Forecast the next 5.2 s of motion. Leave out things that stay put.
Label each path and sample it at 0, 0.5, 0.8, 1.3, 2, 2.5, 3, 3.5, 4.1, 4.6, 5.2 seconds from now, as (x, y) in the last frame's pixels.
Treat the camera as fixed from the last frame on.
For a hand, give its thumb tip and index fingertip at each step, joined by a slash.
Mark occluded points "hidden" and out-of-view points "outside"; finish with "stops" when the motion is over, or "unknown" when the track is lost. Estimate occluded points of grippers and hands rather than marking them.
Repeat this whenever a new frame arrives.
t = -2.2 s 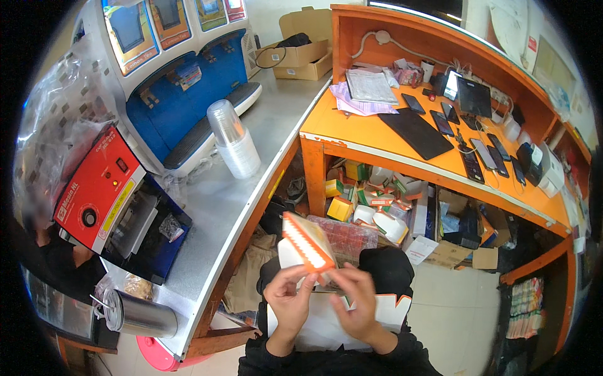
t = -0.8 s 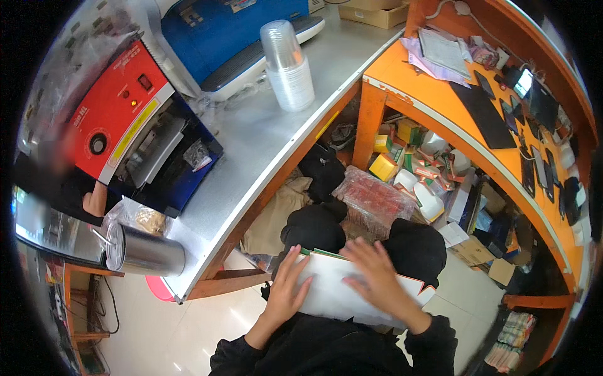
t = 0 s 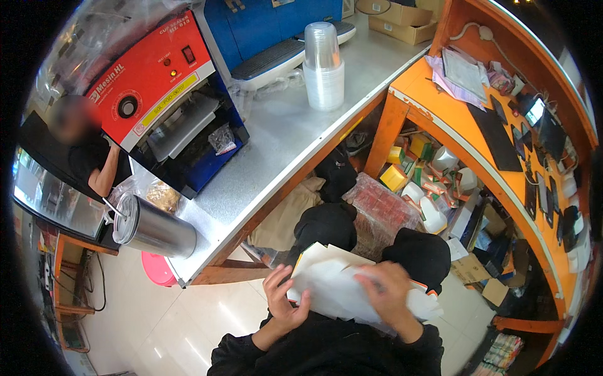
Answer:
printed cardboard food box: (339, 287) (395, 208) (348, 225) (347, 210) (394, 219) (391, 234) (383, 241) (418, 172) (321, 184) (315, 251) (377, 187)
left hand: (306, 287)/(291, 280) (341, 290)/(329, 246) (343, 258)/(335, 261) (357, 254)/(358, 243) (331, 231)/(333, 216) (381, 219)/(372, 216) (390, 257)/(385, 252) (398, 275)/(393, 272) (376, 242)/(371, 223) (354, 244)/(349, 231) (347, 247)/(344, 213)
right hand: (361, 277)/(367, 271) (377, 278)/(370, 276) (375, 273)/(379, 269) (364, 257)/(371, 246) (429, 227)/(437, 214) (389, 248)/(395, 245) (383, 258)/(395, 233) (411, 247)/(433, 223) (394, 258)/(399, 256) (379, 251)/(390, 245) (440, 230)/(442, 208)

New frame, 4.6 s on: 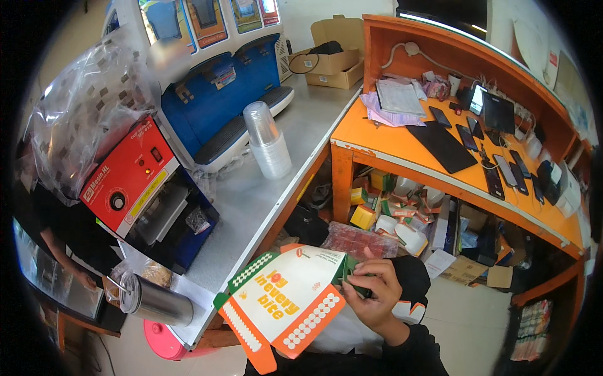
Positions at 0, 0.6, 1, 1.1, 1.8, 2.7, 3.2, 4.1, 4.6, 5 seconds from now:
printed cardboard food box: (287, 296) (323, 234) (317, 245) (310, 244) (311, 254) (357, 259) (360, 266) (336, 284) (362, 280) (345, 263)
left hand: (320, 284)/(314, 275) (314, 288)/(305, 261) (304, 269)/(298, 252) (302, 264)/(296, 249) (305, 278)/(290, 258) (338, 272)/(283, 245) (345, 265)/(343, 266) (339, 318)/(330, 312) (363, 290)/(361, 280) (367, 277)/(359, 272)
right hand: (343, 284)/(347, 277) (392, 250)/(390, 232) (381, 266)/(383, 259) (378, 277)/(384, 272) (376, 287)/(383, 283) (400, 252)/(407, 246) (369, 289)/(373, 290) (332, 319)/(331, 307) (374, 257)/(373, 249) (384, 284)/(386, 278)

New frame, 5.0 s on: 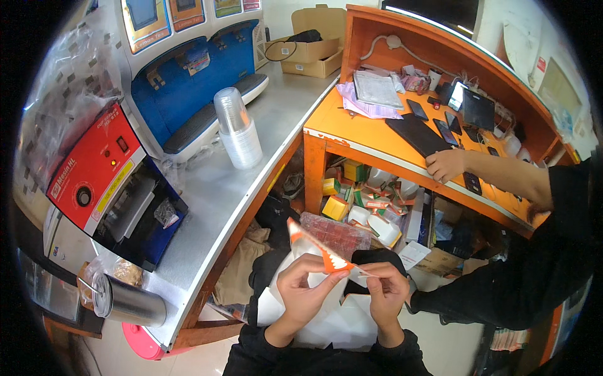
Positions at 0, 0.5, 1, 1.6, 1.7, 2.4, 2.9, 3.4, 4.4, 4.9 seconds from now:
printed cardboard food box: (318, 258) (314, 259) (314, 252) (334, 262) (347, 248) hidden hidden hidden hidden hidden
printed cardboard food box: (334, 321) (334, 321) (334, 321) (334, 321) (334, 321) (334, 321) (302, 312) (326, 243) (281, 250) (337, 260)
left hand: (342, 273)/(333, 267) (338, 272)/(339, 266) (332, 267)/(332, 258) (338, 264)/(339, 249) (340, 267)/(336, 245) (280, 313)/(274, 299) (277, 327)/(267, 318) (311, 335)/(285, 292) (304, 285)/(301, 276) (293, 291)/(292, 284)
right hand: (360, 280)/(362, 274) (351, 267)/(356, 266) (337, 266)/(345, 253) (341, 258)/(344, 240) (359, 231)/(360, 229) (370, 226)/(367, 215) (302, 318)/(300, 306) (341, 309)/(335, 303) (310, 290)/(312, 280) (373, 244)/(379, 224)

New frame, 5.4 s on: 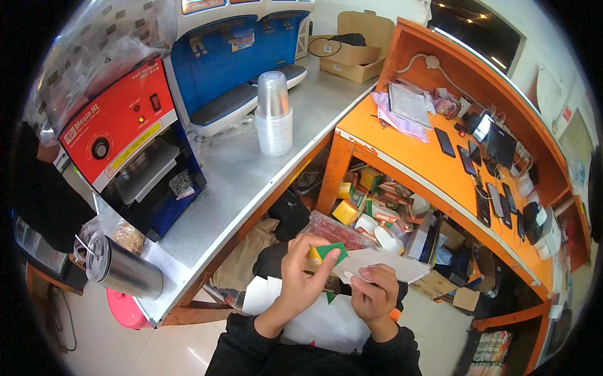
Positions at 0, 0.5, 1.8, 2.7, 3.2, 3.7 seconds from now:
printed cardboard food box: (358, 263) (352, 260) (356, 235) (286, 234) (299, 243) (288, 276)
left hand: (338, 253)/(329, 246) (351, 278)/(348, 274) (333, 268)/(324, 250) (315, 274)/(311, 258) (311, 260)/(308, 250) (311, 302)/(309, 282)
right hand: (347, 278)/(355, 279) (344, 282)/(356, 278) (337, 248)/(350, 238) (342, 280)/(343, 272) (347, 274)/(356, 268) (338, 275)/(347, 274)

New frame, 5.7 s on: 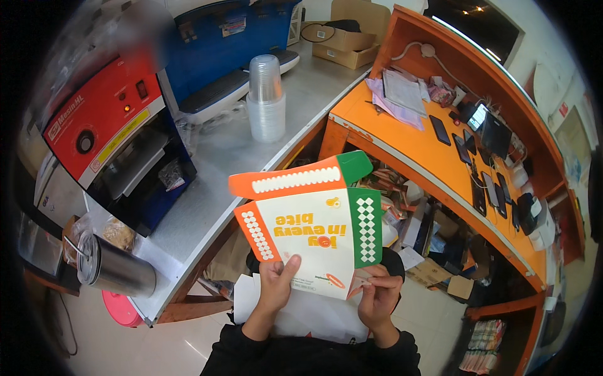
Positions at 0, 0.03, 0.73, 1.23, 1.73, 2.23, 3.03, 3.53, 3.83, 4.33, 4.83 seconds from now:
printed cardboard food box: (311, 230) (309, 230) (351, 230) (346, 242) (342, 239) (324, 255) (341, 258) (324, 253) (323, 250) (317, 229) (359, 227)
left hand: (295, 257)/(297, 244) (295, 257)/(297, 244) (316, 250)/(281, 220) (333, 239)/(327, 238) (349, 265)/(344, 267) (321, 288)/(316, 281) (346, 266)/(346, 247) (352, 262)/(349, 256) (344, 266)/(346, 260) (333, 255)/(328, 249) (340, 272)/(335, 237)
right hand: (365, 278)/(372, 279) (363, 279)/(370, 280) (397, 235)/(398, 232) (360, 256)/(369, 256) (354, 269)/(360, 270) (320, 292)/(320, 284) (357, 295)/(368, 262) (360, 264)/(368, 262) (353, 263)/(361, 262) (333, 269)/(358, 237) (381, 212)/(381, 218)

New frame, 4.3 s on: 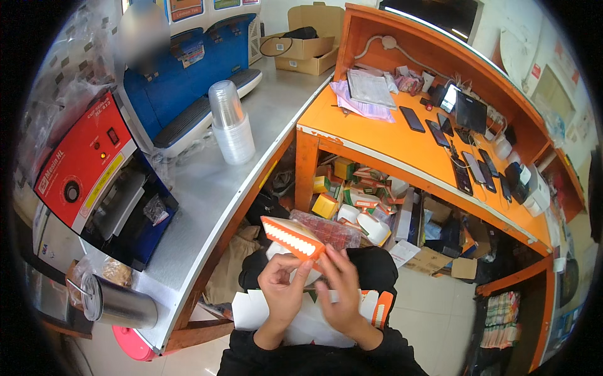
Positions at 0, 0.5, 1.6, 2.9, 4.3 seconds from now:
printed cardboard food box: (294, 244) (345, 234) hidden hidden hidden
printed cardboard food box: (311, 320) (311, 320) (300, 315) (254, 251) (316, 253)
left hand: (314, 267)/(308, 262) (327, 281)/(315, 249) (286, 311)/(271, 299) (294, 282)/(291, 273) (280, 261)/(265, 236)
right hand: (318, 280)/(334, 246) (363, 215)/(366, 221) (313, 310)/(311, 297) (303, 284)/(308, 277) (345, 251)/(355, 243)

